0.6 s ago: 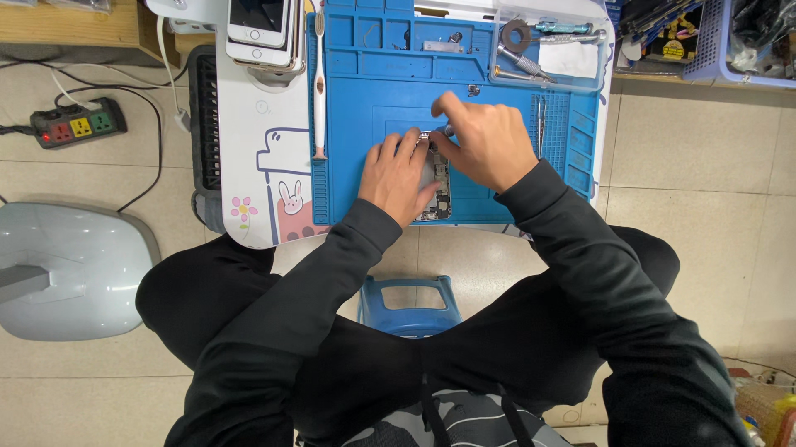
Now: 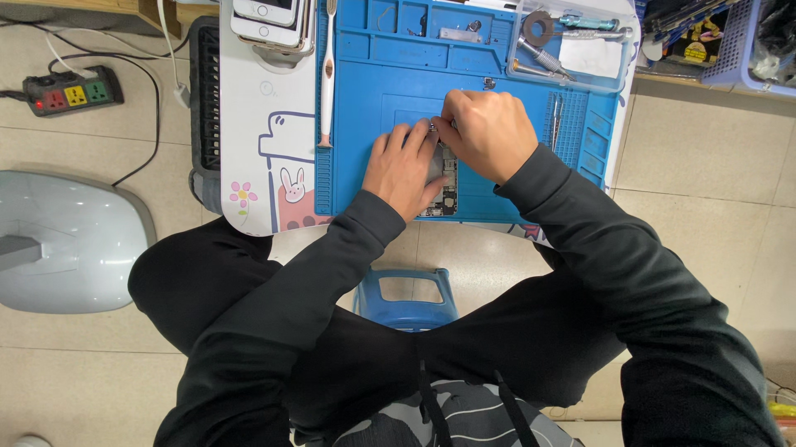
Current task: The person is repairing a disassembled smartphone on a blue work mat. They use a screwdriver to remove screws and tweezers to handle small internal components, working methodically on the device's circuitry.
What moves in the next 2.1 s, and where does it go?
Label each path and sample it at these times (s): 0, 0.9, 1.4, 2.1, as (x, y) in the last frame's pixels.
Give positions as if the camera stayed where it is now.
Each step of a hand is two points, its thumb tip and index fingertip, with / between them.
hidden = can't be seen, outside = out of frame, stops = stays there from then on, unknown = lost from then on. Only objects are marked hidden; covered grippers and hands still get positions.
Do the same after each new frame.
right hand: (445, 116)/(453, 123) (441, 120)/(444, 126) (442, 118)/(447, 108) (439, 123)/(449, 111)

